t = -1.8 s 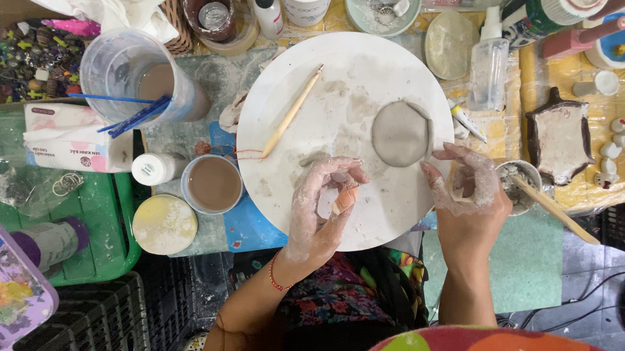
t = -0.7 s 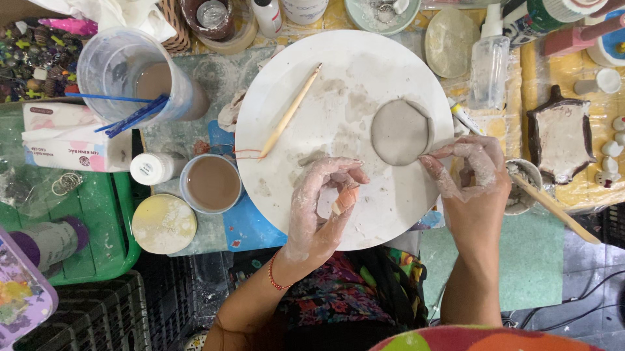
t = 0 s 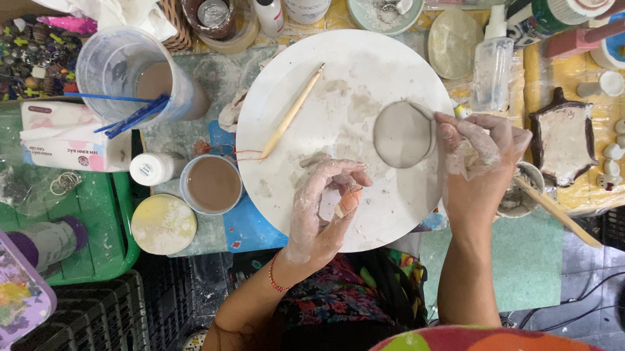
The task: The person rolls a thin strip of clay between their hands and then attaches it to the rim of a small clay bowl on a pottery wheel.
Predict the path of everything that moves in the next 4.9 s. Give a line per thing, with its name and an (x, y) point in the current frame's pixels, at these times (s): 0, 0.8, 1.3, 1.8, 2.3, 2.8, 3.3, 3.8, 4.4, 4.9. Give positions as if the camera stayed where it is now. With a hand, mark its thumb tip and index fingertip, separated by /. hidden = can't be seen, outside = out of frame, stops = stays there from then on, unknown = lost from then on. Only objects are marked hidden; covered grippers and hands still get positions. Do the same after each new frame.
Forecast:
thin rolled clay strip: hidden hidden hidden hidden (305, 222) (321, 215) hidden hidden hidden hidden
left hand: (362, 192)/(359, 166) (362, 192)/(359, 165) (303, 197)/(305, 160) (212, 236)/(239, 181) (217, 189)/(267, 123) (244, 170)/(288, 105) (258, 221)/(348, 136) (246, 231)/(326, 140) (165, 224)/(204, 130) (111, 237)/(160, 141)
right hand: (443, 132)/(442, 124) (450, 125)/(437, 121) (390, 191)/(406, 162) (319, 192)/(308, 175) (308, 228)/(301, 218) (304, 204)/(328, 208) (234, 330)/(215, 192) (242, 323)/(207, 210) (204, 323)/(149, 227) (168, 322)/(126, 195)

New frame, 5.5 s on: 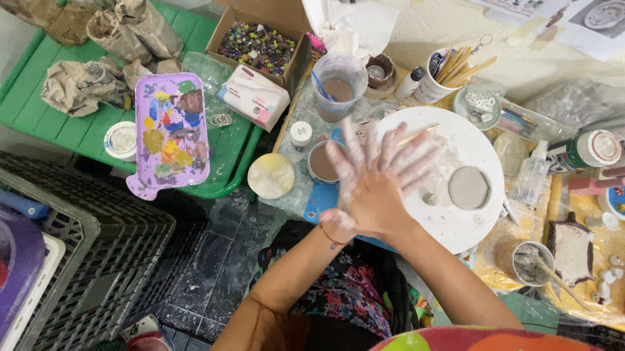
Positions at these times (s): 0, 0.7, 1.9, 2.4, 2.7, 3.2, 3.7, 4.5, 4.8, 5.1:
left hand: (321, 145)/(388, 114) (315, 148)/(361, 108) (320, 155)/(382, 117) (341, 156)/(376, 116) (339, 169)/(382, 126) (366, 155)/(424, 142) (347, 150)/(395, 129) (349, 156)/(400, 137) (355, 150)/(403, 130) (338, 154)/(378, 108)
right hand: (315, 211)/(331, 133) (308, 215)/(313, 139) (310, 221)/(309, 145) (333, 179)/(343, 120) (326, 213)/(340, 138) (315, 233)/(327, 152) (310, 260)/(308, 188) (312, 241)/(323, 167) (402, 216)/(423, 141) (354, 233)/(400, 183)

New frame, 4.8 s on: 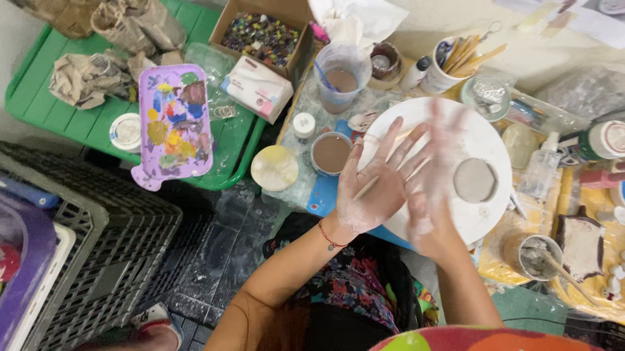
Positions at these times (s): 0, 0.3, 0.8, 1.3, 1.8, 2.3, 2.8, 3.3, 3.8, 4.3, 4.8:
thin rolled clay strip: (366, 188) (365, 197) (365, 204) (367, 207) (374, 208) (371, 210) (364, 205) (361, 204) (336, 195) (348, 193) (359, 197)
left hand: (355, 140)/(404, 120) (337, 143)/(378, 96) (323, 152)/(369, 99) (329, 152)/(372, 102) (341, 151)/(382, 108) (339, 150)/(384, 109) (325, 165)/(374, 134) (325, 172)/(355, 158) (316, 158)/(328, 165) (325, 159)/(340, 164) (332, 158)/(350, 157)
right hand: (402, 205)/(423, 130) (354, 223)/(400, 173) (352, 223)/(382, 186) (356, 223)/(387, 190) (365, 227)/(392, 190) (367, 229)/(410, 193) (370, 228)/(382, 221) (382, 216)/(389, 224) (417, 194)/(424, 195) (415, 197)/(423, 189) (416, 194)/(421, 183)

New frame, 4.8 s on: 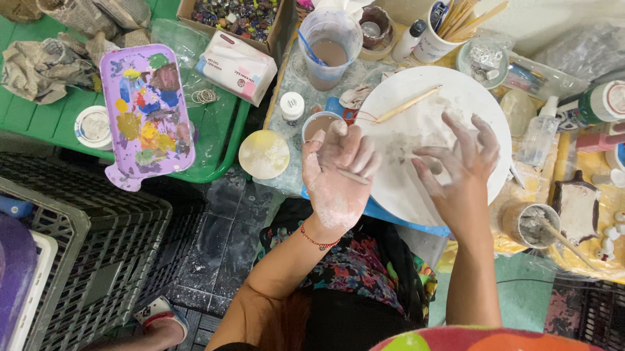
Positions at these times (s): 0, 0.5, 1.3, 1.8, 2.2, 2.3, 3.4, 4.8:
thin rolled clay strip: (353, 176) (373, 182) (403, 190) (384, 196) (399, 207) (420, 207) (507, 181) (513, 190)
left hand: (320, 135)/(341, 133) (341, 147)/(363, 91) (370, 138)/(413, 107) (357, 134)/(406, 94) (386, 140)/(446, 116) (413, 162)/(457, 142) (494, 188)/(507, 156) (496, 195)/(509, 175)
right hand: (412, 168)/(418, 156) (328, 185)/(368, 108) (432, 164)/(475, 85) (383, 208)/(400, 182) (406, 219)/(419, 200) (421, 218)/(437, 199) (504, 195)/(520, 184) (511, 199)/(525, 191)

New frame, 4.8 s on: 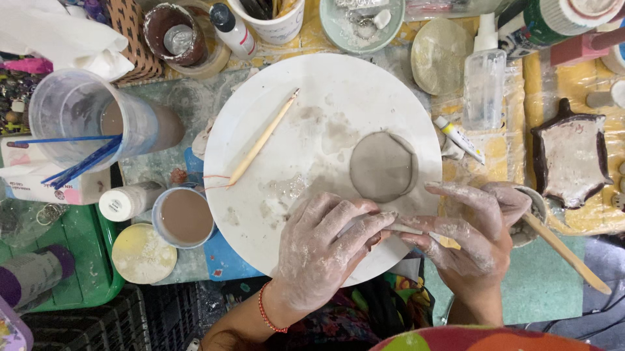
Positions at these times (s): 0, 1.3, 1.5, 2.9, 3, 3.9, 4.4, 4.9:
thin rolled clay strip: (402, 228) (200, 295) hidden (204, 277) (221, 276) (312, 282) (330, 284) (325, 284)
left hand: (382, 239)/(387, 214) (70, 294)/(158, 178) (77, 329)/(165, 207) (127, 236)/(191, 160) (147, 231)/(209, 160) (238, 230)/(321, 178) (250, 229)/(333, 176) (269, 226)/(356, 188)
right hand: (403, 240)/(423, 219) outside/(252, 265) outside/(247, 257) outside/(233, 266) outside/(245, 262) (334, 285)/(348, 270) (330, 331)/(336, 279) (353, 339)/(348, 280)

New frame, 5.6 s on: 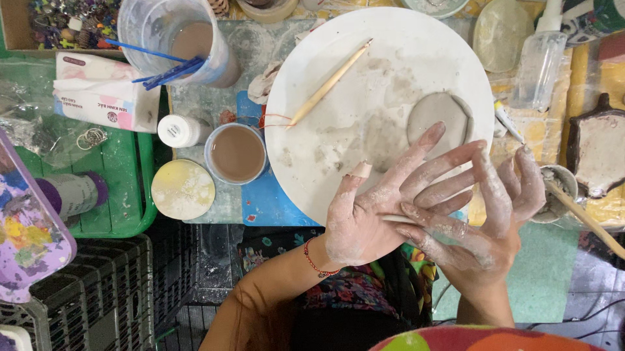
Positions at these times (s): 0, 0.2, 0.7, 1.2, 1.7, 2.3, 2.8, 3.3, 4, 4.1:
thin rolled clay strip: (396, 218) (393, 218) (416, 215) (440, 213) (430, 213) (445, 180) (440, 190) (410, 198) (216, 151) (217, 147)
left hand: (361, 156)/(440, 126) (363, 159)/(432, 123) (414, 199)/(459, 141) (425, 211)/(437, 164) (432, 224)/(442, 175) (424, 193)/(434, 171) (417, 200)/(438, 173) (397, 225)/(410, 171) (67, 266)/(91, 171) (68, 261)/(90, 167)
right hand: (401, 233)/(419, 211) (393, 234)/(411, 211) (415, 224)/(437, 220) (428, 220)/(450, 209) (438, 217)/(467, 214) (444, 189)/(469, 182) (451, 201)/(471, 184) (428, 207)/(448, 190) (221, 154)/(218, 137) (222, 153)/(220, 136)

